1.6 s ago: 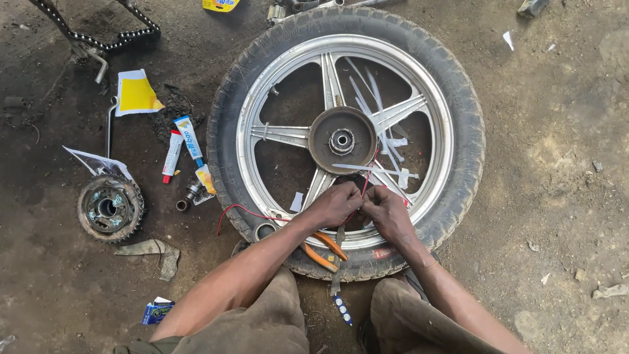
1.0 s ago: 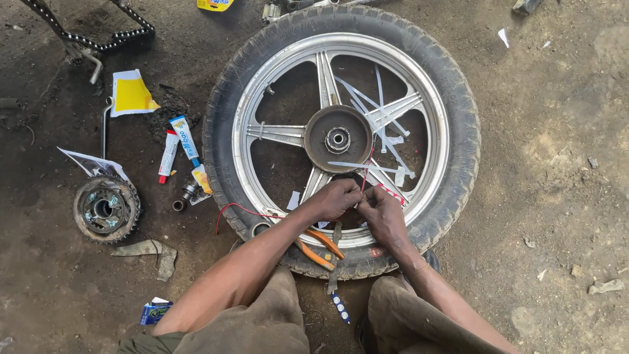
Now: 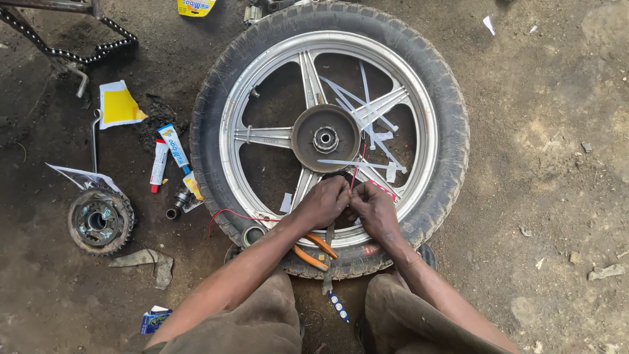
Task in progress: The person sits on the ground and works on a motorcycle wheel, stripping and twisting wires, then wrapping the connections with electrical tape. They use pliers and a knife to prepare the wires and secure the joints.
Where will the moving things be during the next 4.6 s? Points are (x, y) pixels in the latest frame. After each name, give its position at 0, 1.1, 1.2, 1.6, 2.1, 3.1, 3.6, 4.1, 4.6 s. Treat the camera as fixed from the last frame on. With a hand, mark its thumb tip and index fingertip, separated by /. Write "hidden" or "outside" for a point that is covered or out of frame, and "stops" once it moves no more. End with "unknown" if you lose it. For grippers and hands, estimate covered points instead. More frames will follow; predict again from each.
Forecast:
long red wire: (253, 218) (256, 211) (256, 211) (255, 211) (255, 211) (259, 211) (256, 210) (258, 205) (254, 202)

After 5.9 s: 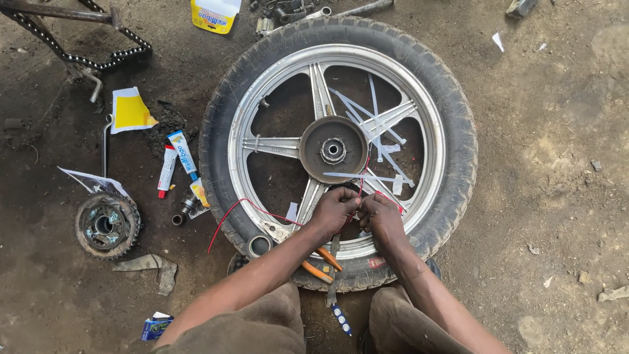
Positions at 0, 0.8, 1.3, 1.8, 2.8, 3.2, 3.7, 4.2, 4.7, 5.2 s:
left hand: (361, 199)/(358, 197) (360, 201)/(361, 199) (360, 202)/(359, 202) (355, 202)/(358, 197) (352, 209)/(354, 211) (351, 209)/(352, 212) (351, 209)/(355, 210) (354, 208)/(359, 209) (350, 207)/(353, 212) (350, 207)/(353, 212)

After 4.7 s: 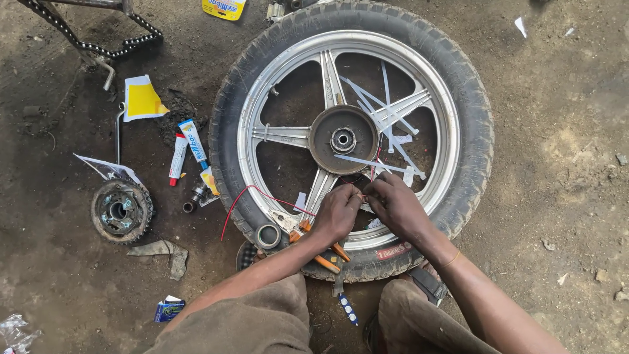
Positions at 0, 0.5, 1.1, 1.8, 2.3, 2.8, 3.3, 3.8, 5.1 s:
left hand: (358, 198)/(361, 203) (358, 198)/(362, 202) (359, 196)/(361, 202) (361, 195)/(363, 198) (358, 195)/(365, 198) (361, 197)/(365, 202) (374, 192)/(374, 195) (366, 187)/(369, 189) (369, 185)/(369, 185)
right hand: (368, 199)/(365, 193) (362, 205)/(369, 197) (362, 198)/(368, 196) (371, 193)/(368, 192) (369, 189)/(368, 190) (371, 200)/(372, 200) (379, 202)/(376, 200) (375, 203)/(372, 196) (373, 200)/(374, 195)

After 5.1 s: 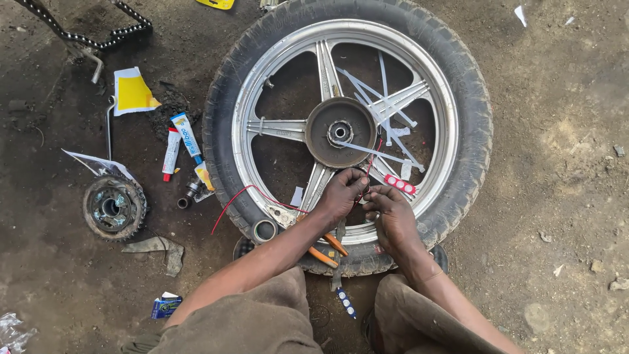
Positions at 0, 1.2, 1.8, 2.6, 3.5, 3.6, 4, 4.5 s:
roll of black electrical tape: (264, 230) (264, 230) (264, 230) (264, 230) (325, 202) (363, 195) (388, 194) (393, 200)
left hand: (366, 179)/(367, 179) (366, 182)/(368, 183) (369, 185)/(370, 185) (366, 186)/(367, 185) (344, 229)/(340, 179) (376, 218)/(375, 178) (402, 224)/(397, 171) (410, 228)/(403, 176)
right hand: (371, 194)/(372, 189) (374, 196)/(369, 193) (372, 198)/(370, 193) (370, 199)/(368, 195) (372, 209)/(367, 205) (379, 212)/(376, 188) (408, 200)/(409, 173) (400, 208)/(389, 201)

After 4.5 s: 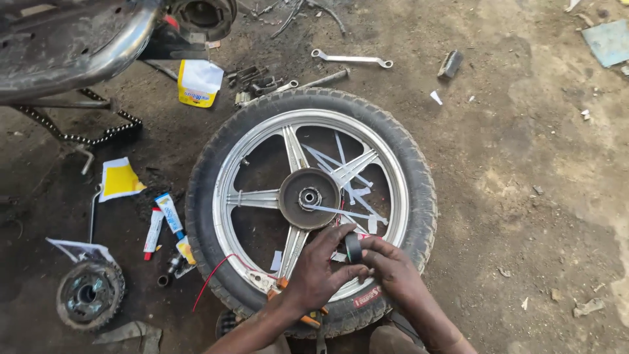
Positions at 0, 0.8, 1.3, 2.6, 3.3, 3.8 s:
roll of black electrical tape: (353, 248) (350, 255) (347, 257) (339, 249) (328, 241) (321, 256)
left hand: (366, 269)/(354, 225) (357, 270)/(358, 231) (356, 271)/(355, 229) (348, 268)/(344, 220) (341, 260)/(327, 231) (314, 252)/(324, 253)
right hand: (360, 254)/(351, 249) (362, 267)/(367, 255) (357, 265)/(366, 264) (358, 255)/(355, 247) (360, 261)/(356, 256) (350, 301)/(354, 298)

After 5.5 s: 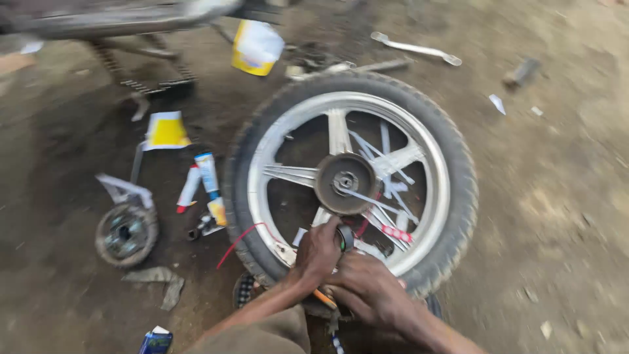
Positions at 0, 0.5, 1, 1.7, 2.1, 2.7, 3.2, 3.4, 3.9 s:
roll of black electrical tape: (344, 239) (338, 195) stops
red LED module with wire leads: (396, 234) (396, 234) (396, 234) hidden hidden (425, 222) (437, 193) (442, 176) (419, 159)
short strip of black tape: hidden (401, 243) (391, 244) (400, 236) (389, 242) (407, 234) (429, 178) (444, 166) (432, 160)
left hand: (336, 231)/(342, 225) (363, 213)/(358, 201) (380, 248)/(378, 245) (371, 235)/(371, 235) (391, 221)/(388, 213) (395, 206)/(395, 201) (393, 207)/(394, 205) (398, 196)/(399, 200) (400, 203)/(397, 209)
right hand: (333, 292)/(331, 291) (420, 232)/(395, 233) (418, 243)/(397, 239) (401, 244)/(401, 239) (393, 250)/(391, 246) (412, 242)/(408, 231) (433, 181)/(420, 180) (455, 167)/(437, 163) (440, 166)/(420, 167)

